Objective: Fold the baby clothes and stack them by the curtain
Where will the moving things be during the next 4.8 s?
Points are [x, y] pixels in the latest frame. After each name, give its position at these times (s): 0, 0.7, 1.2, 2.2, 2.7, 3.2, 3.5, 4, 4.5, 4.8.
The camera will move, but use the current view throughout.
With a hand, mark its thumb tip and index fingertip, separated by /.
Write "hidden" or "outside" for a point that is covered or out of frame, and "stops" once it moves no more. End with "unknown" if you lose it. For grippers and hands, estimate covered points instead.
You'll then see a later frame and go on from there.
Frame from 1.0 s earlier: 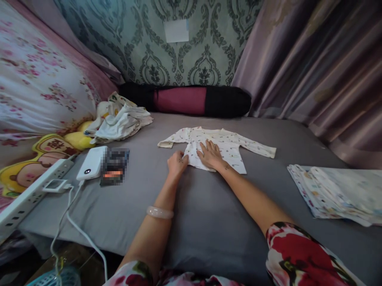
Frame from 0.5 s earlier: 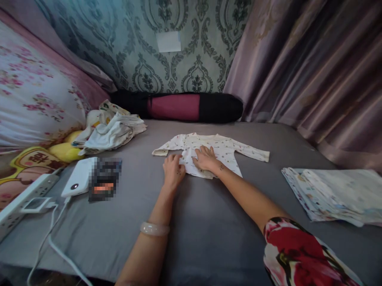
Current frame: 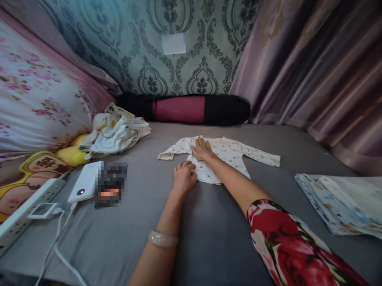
left hand: [192, 174]/[197, 168] [174, 162]/[176, 159] [166, 163]/[165, 160] [165, 164]/[164, 161] [166, 163]/[164, 161] [165, 163]/[163, 161] [162, 161]/[160, 161] [182, 163]/[185, 160] [191, 168]/[193, 166] [192, 168]/[193, 167]
right hand: [192, 146]/[197, 139] [170, 148]/[168, 143] [163, 151]/[162, 149] [157, 152]/[157, 152] [182, 143]/[183, 139] [169, 151]/[175, 143] [157, 157]/[159, 148] [184, 139]/[190, 134] [192, 140]/[198, 136] [200, 136]/[204, 131]

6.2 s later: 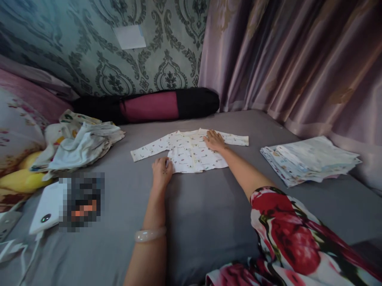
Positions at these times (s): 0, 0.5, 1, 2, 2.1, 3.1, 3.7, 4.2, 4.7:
left hand: [169, 162]/[170, 160] [168, 163]/[166, 161] [169, 165]/[167, 162] [178, 163]/[178, 159] [183, 167]/[185, 161] [198, 170]/[198, 163] [201, 162]/[199, 164] [198, 156]/[195, 162] [206, 145]/[203, 151]
right hand: [204, 137]/[207, 132] [201, 149]/[202, 141] [189, 166]/[185, 157] [203, 162]/[200, 152] [203, 162]/[202, 153] [203, 145]/[207, 142] [220, 132]/[218, 128] unknown

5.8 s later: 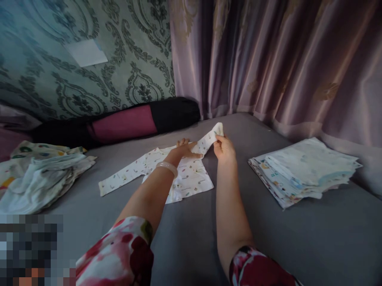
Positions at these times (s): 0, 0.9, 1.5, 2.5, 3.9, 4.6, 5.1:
left hand: [202, 157]/[196, 142] [161, 153]/[162, 153] [163, 154]/[167, 152] [163, 162]/[165, 154] [164, 160]/[167, 159] [159, 160]/[159, 157] [136, 164]/[139, 164]
right hand: [216, 135]/[222, 128] [189, 141]/[196, 132] [171, 153]/[167, 149] [182, 152]/[185, 148] [182, 149]/[184, 142] [173, 153]/[177, 145] [165, 162]/[167, 153]

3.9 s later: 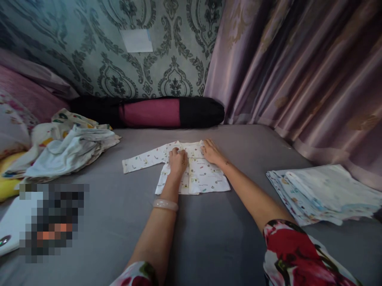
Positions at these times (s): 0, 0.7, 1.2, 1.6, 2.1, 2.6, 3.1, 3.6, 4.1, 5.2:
left hand: [185, 154]/[186, 154] [180, 153]/[179, 151] [159, 152]/[161, 152] [148, 153]/[149, 154] [135, 160]/[126, 161] [134, 163]/[132, 163] [133, 148]/[128, 151] [158, 138]/[154, 137] [194, 144]/[189, 139] [172, 156]/[174, 147]
right hand: [203, 147]/[204, 141] [194, 150]/[197, 143] [185, 156]/[186, 148] [178, 156]/[181, 147] [175, 160]/[178, 151] [169, 154]/[168, 155] [164, 156]/[164, 150] [177, 144]/[175, 140] [193, 141]/[187, 145] [205, 150]/[205, 147]

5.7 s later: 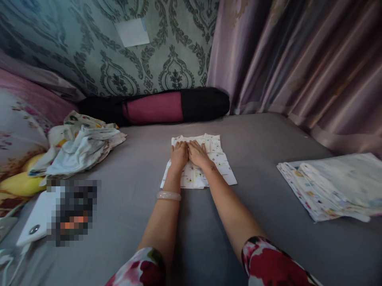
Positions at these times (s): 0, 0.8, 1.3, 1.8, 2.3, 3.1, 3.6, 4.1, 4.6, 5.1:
white patterned baby shirt: [198, 160] [197, 160] [197, 160] [197, 160] [198, 160] [197, 159] [197, 160] [197, 165] [198, 163] [196, 151]
left hand: [186, 148]/[188, 142] [189, 148]/[184, 142] [186, 148]/[180, 143] [188, 149]/[184, 141] [189, 148]/[186, 144] [170, 144]/[168, 142] [171, 163]/[168, 161] [174, 188]/[176, 175] [174, 175]/[175, 171] [174, 149]/[177, 149]
right hand: [189, 149]/[186, 143] [192, 149]/[198, 142] [200, 152]/[206, 144] [204, 145]/[206, 143] [203, 146]/[203, 139] [219, 138]/[217, 135] [224, 159]/[224, 156] [230, 182]/[223, 174] [224, 170]/[224, 171] [221, 146]/[218, 146]

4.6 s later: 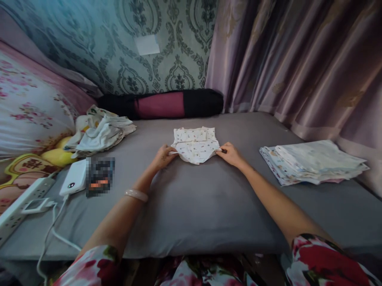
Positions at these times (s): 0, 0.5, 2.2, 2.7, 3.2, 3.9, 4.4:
white patterned baby shirt: [196, 145] [195, 137] stops
left hand: [177, 154]/[177, 152] [177, 135]/[180, 136] [177, 142]/[175, 145] [172, 140]/[172, 144] [174, 138]/[175, 135] [175, 139]/[174, 136] [181, 133]/[180, 131]
right hand: [217, 152]/[217, 153] [214, 133]/[213, 134] [217, 141]/[218, 143] [217, 140]/[219, 142] [197, 129]/[195, 129] [199, 128]/[197, 129] [198, 131]/[195, 130]

